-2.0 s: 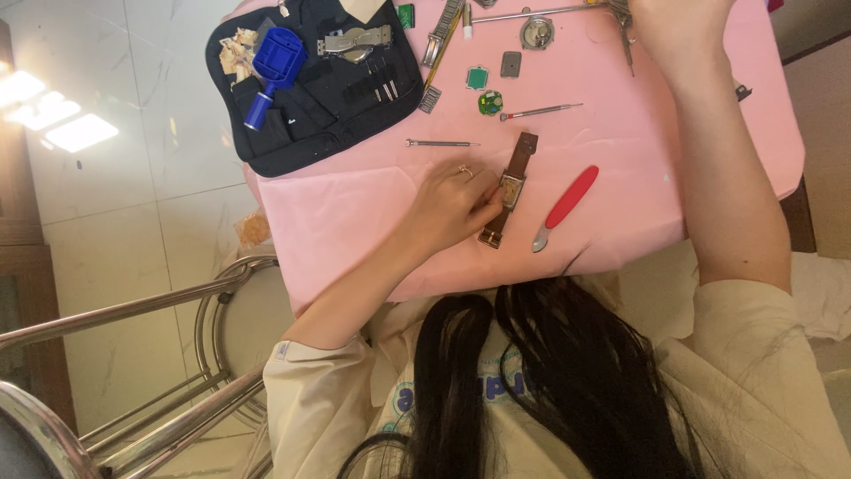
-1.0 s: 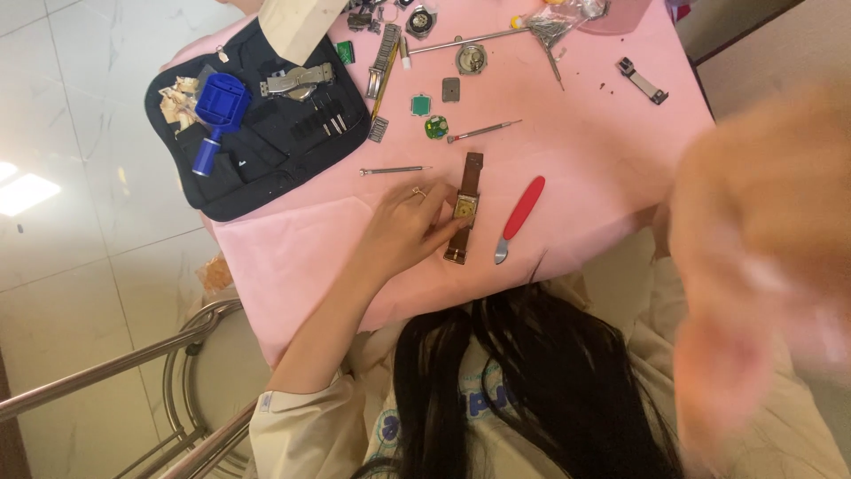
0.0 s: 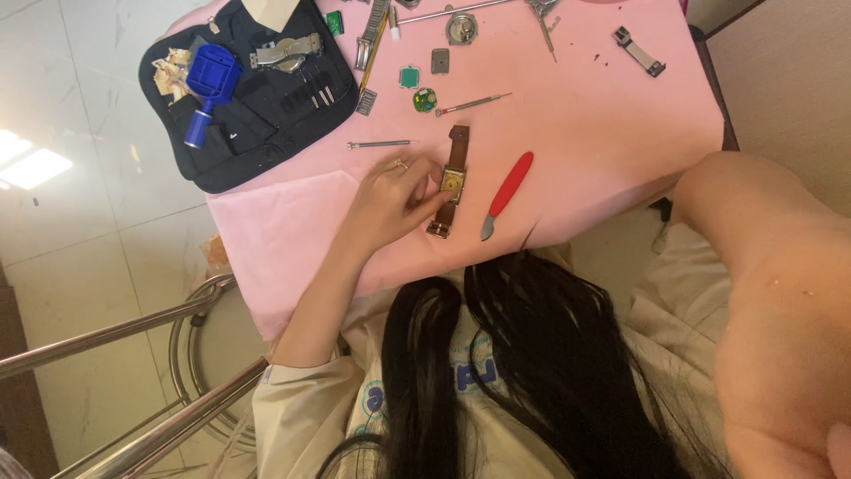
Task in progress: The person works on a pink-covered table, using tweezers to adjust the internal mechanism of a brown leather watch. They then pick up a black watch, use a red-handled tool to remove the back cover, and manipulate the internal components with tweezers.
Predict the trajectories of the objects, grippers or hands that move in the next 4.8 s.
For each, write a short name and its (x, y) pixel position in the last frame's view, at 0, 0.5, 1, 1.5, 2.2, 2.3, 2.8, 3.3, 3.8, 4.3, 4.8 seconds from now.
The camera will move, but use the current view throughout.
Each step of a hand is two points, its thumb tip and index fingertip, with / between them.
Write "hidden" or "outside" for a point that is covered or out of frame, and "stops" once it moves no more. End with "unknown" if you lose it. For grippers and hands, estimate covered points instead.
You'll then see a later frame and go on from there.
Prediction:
metal tweezers: hidden hidden (478, 159) (474, 154) (471, 171) (471, 173) (467, 175) (468, 170) (468, 170) (468, 167) (465, 158)
left hand: (453, 198)/(438, 185) (449, 190)/(423, 180) (453, 201)/(426, 143) (430, 188)/(429, 151) stops
right hand: (840, 193)/outside (536, 99)/(511, 104) (467, 161)/(459, 145) (477, 153)/(479, 150) (470, 167)/(476, 165) (470, 167)/(476, 164) (466, 171)/(472, 168) (466, 167)/(474, 164) (464, 168)/(473, 163) (466, 167)/(476, 160) (463, 154)/(472, 147)

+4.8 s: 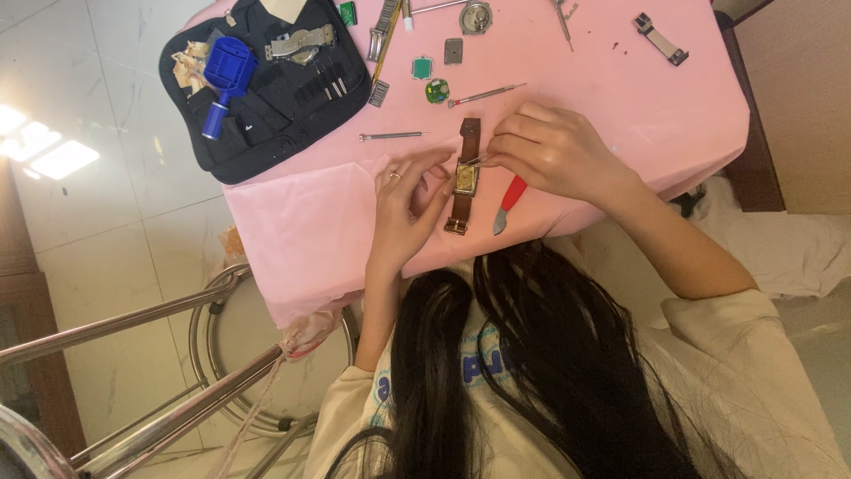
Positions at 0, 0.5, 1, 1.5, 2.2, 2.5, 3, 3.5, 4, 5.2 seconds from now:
metal tweezers: (488, 158) (490, 158) (490, 158) (491, 162) (497, 173) (492, 174) (483, 181) (482, 173) hidden hidden
right hand: (486, 154)/(495, 148) (489, 154)/(498, 149) (490, 155)/(499, 152) (489, 158)/(500, 153) (498, 169)/(510, 163) (496, 171)/(507, 166) (493, 177)/(500, 178) (495, 171)/(503, 167) (500, 161)/(486, 161) (498, 168)/(483, 181)

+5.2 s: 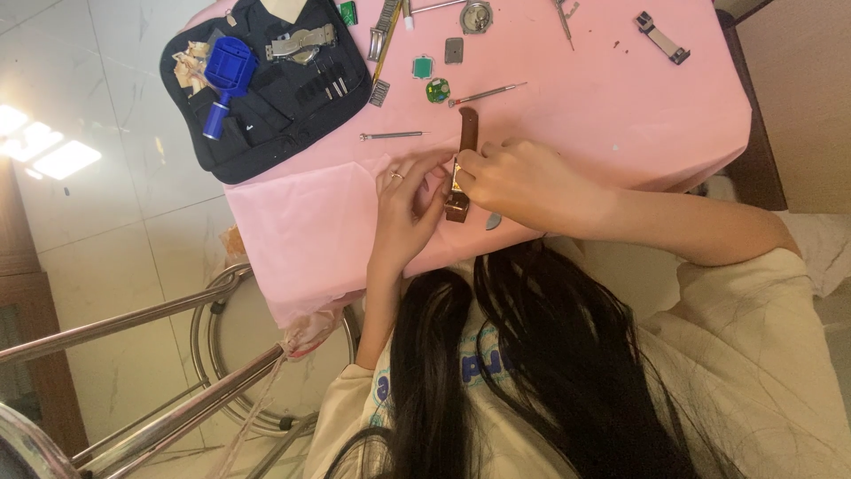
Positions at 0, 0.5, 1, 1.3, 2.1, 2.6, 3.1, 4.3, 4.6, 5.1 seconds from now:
metal tweezers: hidden (493, 156) (485, 150) (484, 159) (469, 165) (466, 167) hidden (470, 170) stops
right hand: (499, 167)/(483, 180) (485, 165)/(487, 152) (472, 154)/(473, 143) (472, 162)/(476, 156) (460, 168)/(458, 159) (461, 171)/(457, 162) (457, 184)/(456, 175) (460, 171)/(459, 161) (460, 169)/(457, 160) (458, 174)/(452, 164)

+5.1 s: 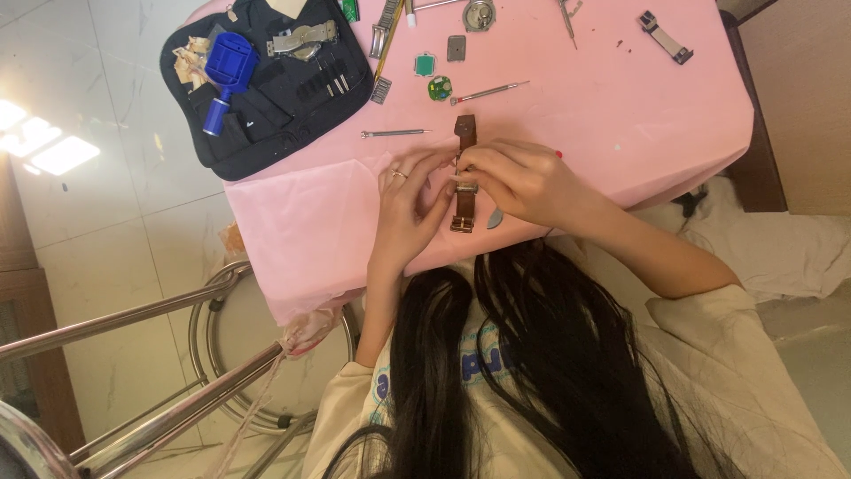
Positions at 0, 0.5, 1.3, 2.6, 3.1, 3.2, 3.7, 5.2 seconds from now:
metal tweezers: (469, 169) (478, 165) (482, 165) (489, 162) (488, 162) (488, 159) (491, 160) (542, 126)
left hand: (456, 185)/(454, 154) (455, 186)/(456, 155) (455, 187)/(455, 155) (456, 184)/(456, 152) (455, 184)/(455, 153) (455, 184)/(455, 153) (455, 185)/(455, 153) (440, 196)/(466, 167)
right hand: (459, 173)/(453, 163) (471, 168)/(461, 161) (471, 166)/(458, 161) (472, 165)/(468, 161) (481, 163)/(477, 162) (477, 162)/(473, 160) (470, 161)/(464, 155) (542, 113)/(535, 112)

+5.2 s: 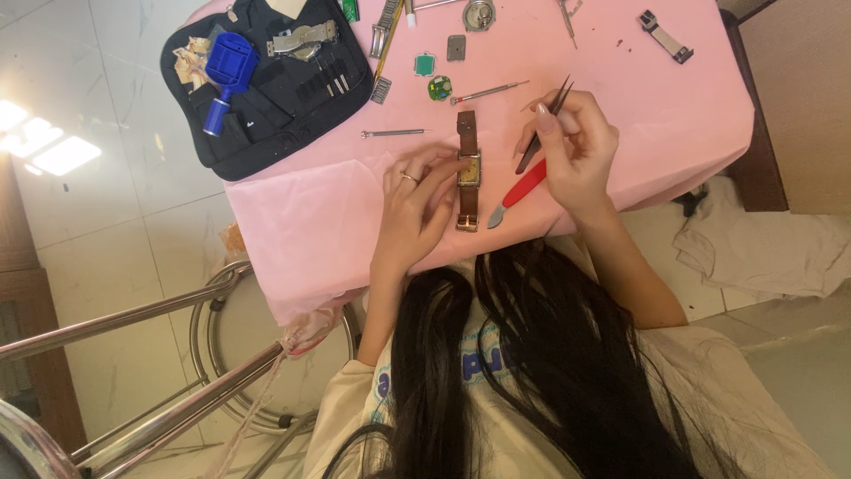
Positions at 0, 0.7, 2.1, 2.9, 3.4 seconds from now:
brown leather strap watch: (469, 172) (474, 173) (481, 193) (433, 177) (410, 169)
metal tweezers: (544, 125) (533, 130) (523, 137) stops
left hand: (441, 195)/(468, 166) (472, 206)/(476, 162) (486, 207)/(480, 178) (420, 174)/(437, 164) (428, 190)/(414, 160)
right hand: (543, 112)/(537, 111) (525, 120)/(523, 114) (509, 128)/(510, 121) stops

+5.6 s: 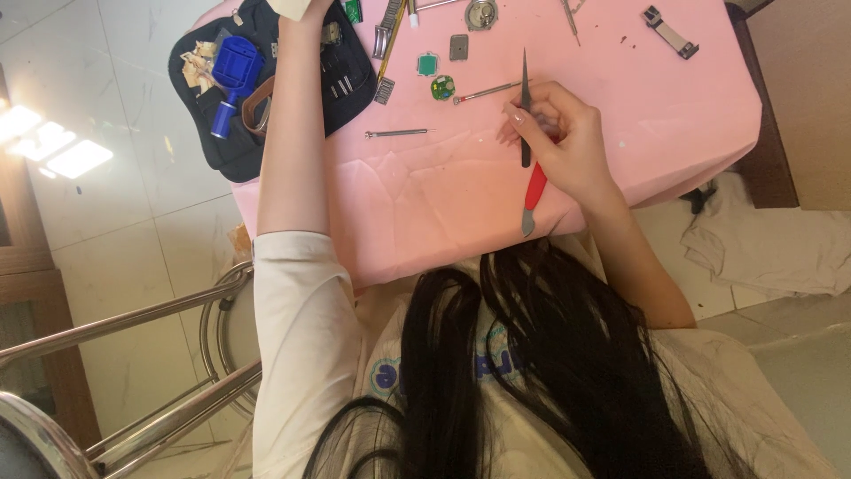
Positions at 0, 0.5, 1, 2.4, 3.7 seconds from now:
metal tweezers: (525, 109) (523, 111) (502, 119) (514, 59) (506, 60)
red-handled pry tool: (535, 189) (535, 189) (535, 189) (559, 135) (562, 130)
black strap watch: hidden hidden hidden (371, 136) (314, 105)
right hand: (509, 111)/(512, 110) (506, 116)/(510, 114) (494, 129)/(497, 128) (501, 63)/(514, 52) (512, 48)/(518, 41)

